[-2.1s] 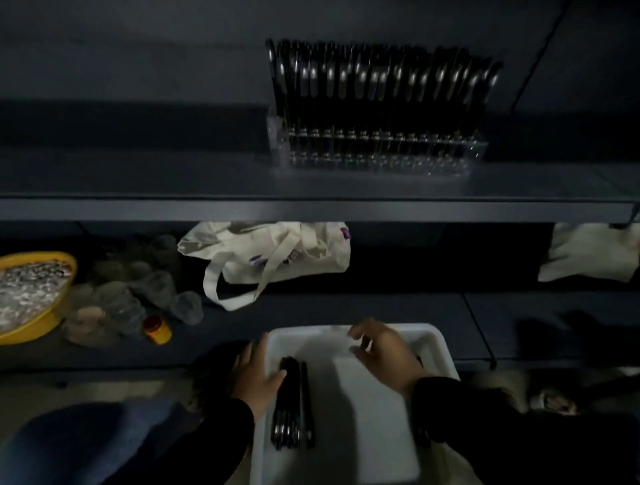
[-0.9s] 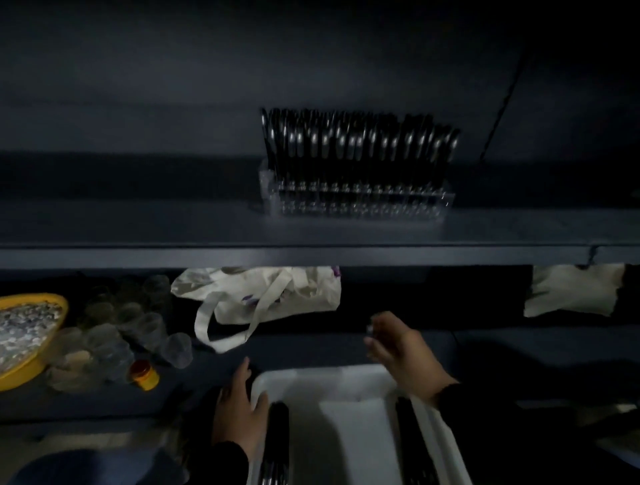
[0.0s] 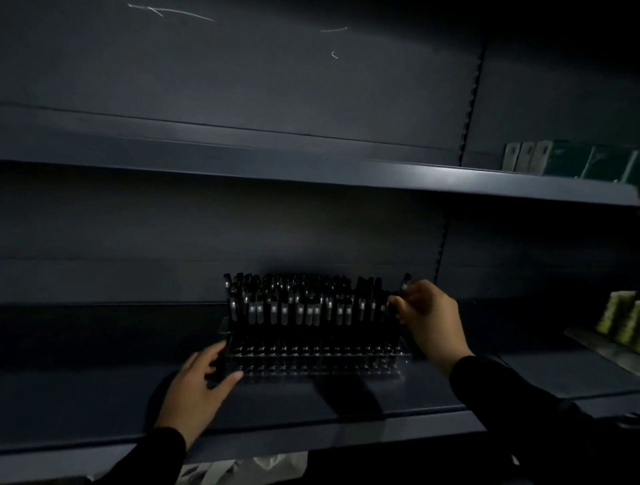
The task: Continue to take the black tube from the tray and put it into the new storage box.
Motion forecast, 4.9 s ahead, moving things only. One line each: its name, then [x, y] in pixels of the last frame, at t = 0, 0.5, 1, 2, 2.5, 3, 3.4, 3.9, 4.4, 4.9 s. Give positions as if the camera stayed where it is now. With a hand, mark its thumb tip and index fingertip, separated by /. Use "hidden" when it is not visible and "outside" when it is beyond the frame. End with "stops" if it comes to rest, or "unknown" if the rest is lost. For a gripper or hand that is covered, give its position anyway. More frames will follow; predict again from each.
black pen with silver clip: [401, 302] [393, 318] [397, 321] hidden hidden hidden hidden hidden hidden hidden
black pen with silver clip: hidden hidden hidden outside outside outside [269, 358] [251, 305] [246, 311] [243, 323]
left hand: [240, 373]/[228, 341] [240, 377]/[229, 331] [235, 387]/[225, 345] outside outside outside [228, 385]/[208, 346] [242, 376]/[226, 338] [228, 372]/[226, 337] [222, 368]/[228, 336]
right hand: [392, 298]/[403, 299] [387, 314]/[400, 326] [380, 363]/[390, 364] outside outside outside [276, 342]/[266, 340] [247, 298]/[249, 296] [245, 297]/[236, 296] [250, 317]/[243, 320]

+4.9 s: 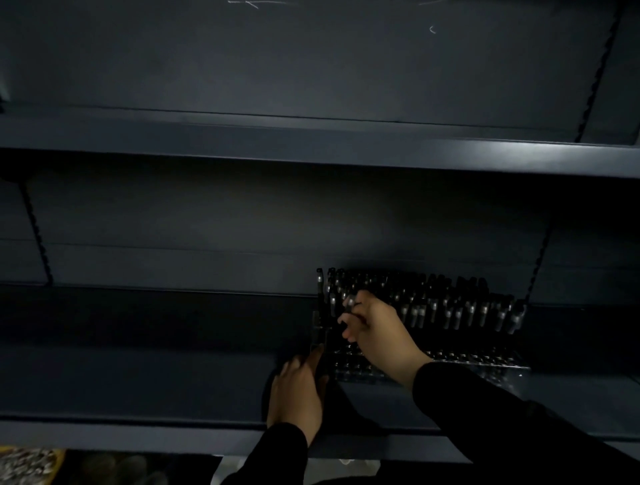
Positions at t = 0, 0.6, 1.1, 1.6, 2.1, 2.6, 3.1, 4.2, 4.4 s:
black pen with silver clip: hidden hidden hidden outside outside outside [394, 345] [361, 305] [360, 313]
left hand: [319, 363]/[322, 331] [320, 366]/[318, 336] outside outside outside outside [316, 369]/[297, 332] [329, 362]/[324, 329] [329, 362]/[326, 330]
right hand: [352, 315]/[346, 318] [346, 325]/[347, 328] outside outside outside outside [388, 337]/[393, 348] [360, 302]/[352, 298] [359, 310]/[350, 307]

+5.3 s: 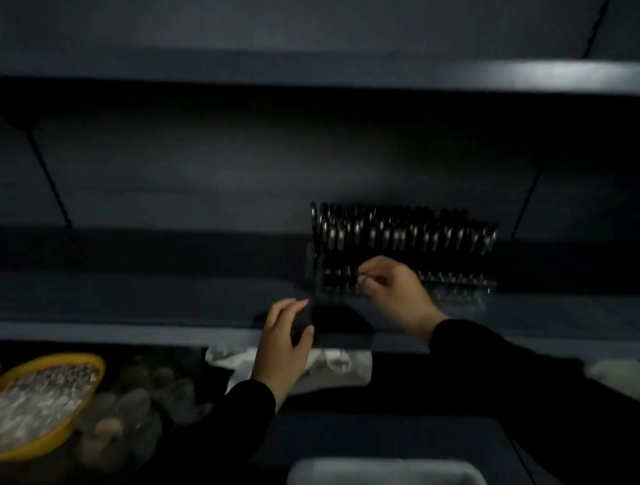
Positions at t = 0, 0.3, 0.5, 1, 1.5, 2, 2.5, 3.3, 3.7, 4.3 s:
black pen with silver clip: hidden hidden hidden hidden outside outside outside [398, 275] [379, 224] [365, 230]
left hand: [310, 324]/[311, 300] [307, 481]/[294, 435] outside/[283, 463] outside/[293, 469] outside/[290, 470] outside/[290, 469] outside/[282, 457] [313, 306]/[301, 279] [331, 289]/[321, 262] [328, 287]/[324, 259]
right hand: [358, 276]/[356, 273] [372, 401]/[365, 397] [361, 484]/[351, 474] outside outside outside outside [387, 288]/[386, 291] [376, 230]/[367, 235] [357, 241]/[356, 242]

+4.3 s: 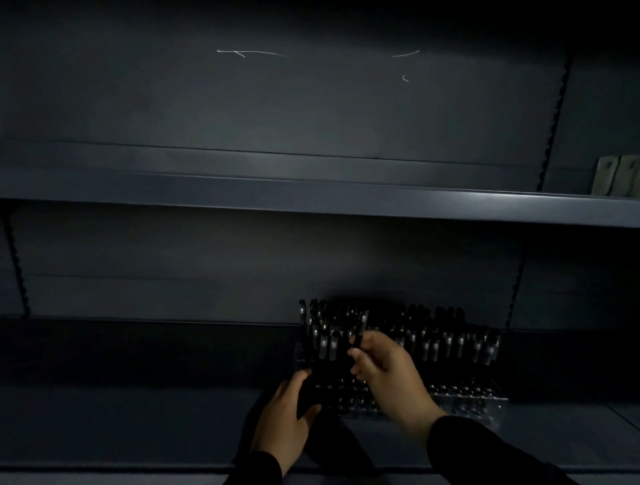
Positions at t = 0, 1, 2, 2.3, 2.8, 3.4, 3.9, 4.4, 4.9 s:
black pen with silver clip: [360, 338] [346, 360] hidden hidden hidden hidden hidden hidden hidden
black pen with silver clip: hidden hidden outside outside outside [394, 341] [373, 334] [368, 341] [358, 350]
left hand: [318, 401]/[313, 365] [317, 402]/[315, 367] outside outside outside [328, 415]/[310, 371] [315, 403]/[311, 360] stops
right hand: [352, 351]/[350, 354] [335, 374]/[349, 378] outside outside outside [389, 354]/[383, 342] [366, 342]/[371, 338] [361, 346]/[365, 336] [354, 357]/[363, 367]

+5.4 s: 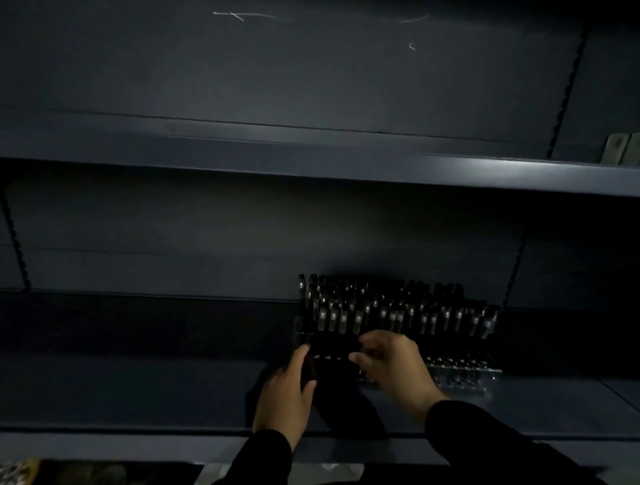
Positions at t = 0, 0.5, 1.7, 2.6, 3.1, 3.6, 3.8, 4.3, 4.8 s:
black pen with silver clip: hidden hidden outside [404, 337] [379, 317] [363, 335] stops
left hand: [316, 374]/[307, 333] outside outside [323, 382]/[305, 341] [319, 375]/[316, 348] [318, 376]/[313, 344] [316, 375]/[314, 344] [317, 397]/[317, 361] outside
right hand: [351, 354]/[356, 348] outside outside [388, 355]/[390, 347] [384, 333]/[370, 331] [367, 350]/[365, 354] [364, 351]/[373, 361] [398, 449]/[389, 440] outside

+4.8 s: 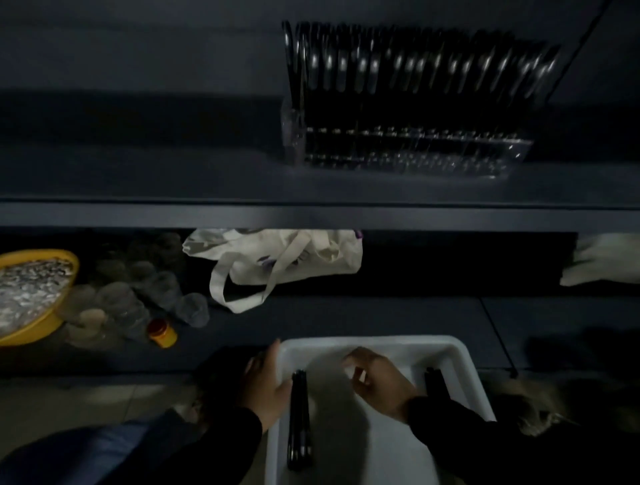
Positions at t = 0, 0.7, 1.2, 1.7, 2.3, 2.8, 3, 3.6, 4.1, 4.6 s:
black pen with silver clip: hidden [339, 414] [394, 337] [448, 174] [419, 142] [411, 69] [395, 93] [388, 95] stops
black pen with silver clip: hidden [337, 417] [350, 419] [350, 419] [350, 419] [350, 419] [350, 419] [350, 419] [350, 419] [357, 422]
left hand: [288, 371]/[275, 329] [285, 380]/[278, 338] [290, 352]/[277, 317] [307, 189]/[287, 147] [316, 157]/[295, 112] [312, 155]/[297, 109] [314, 155]/[296, 110] [315, 155]/[295, 109] [306, 343]/[296, 302] [302, 387]/[286, 342]
right hand: [356, 380]/[343, 371] [319, 400]/[309, 387] [378, 342]/[375, 337] [431, 181]/[437, 190] [401, 154]/[406, 157] [401, 95]/[394, 87] [387, 107]/[386, 113] [383, 117]/[403, 130] [412, 311]/[397, 299] [347, 412]/[340, 407]

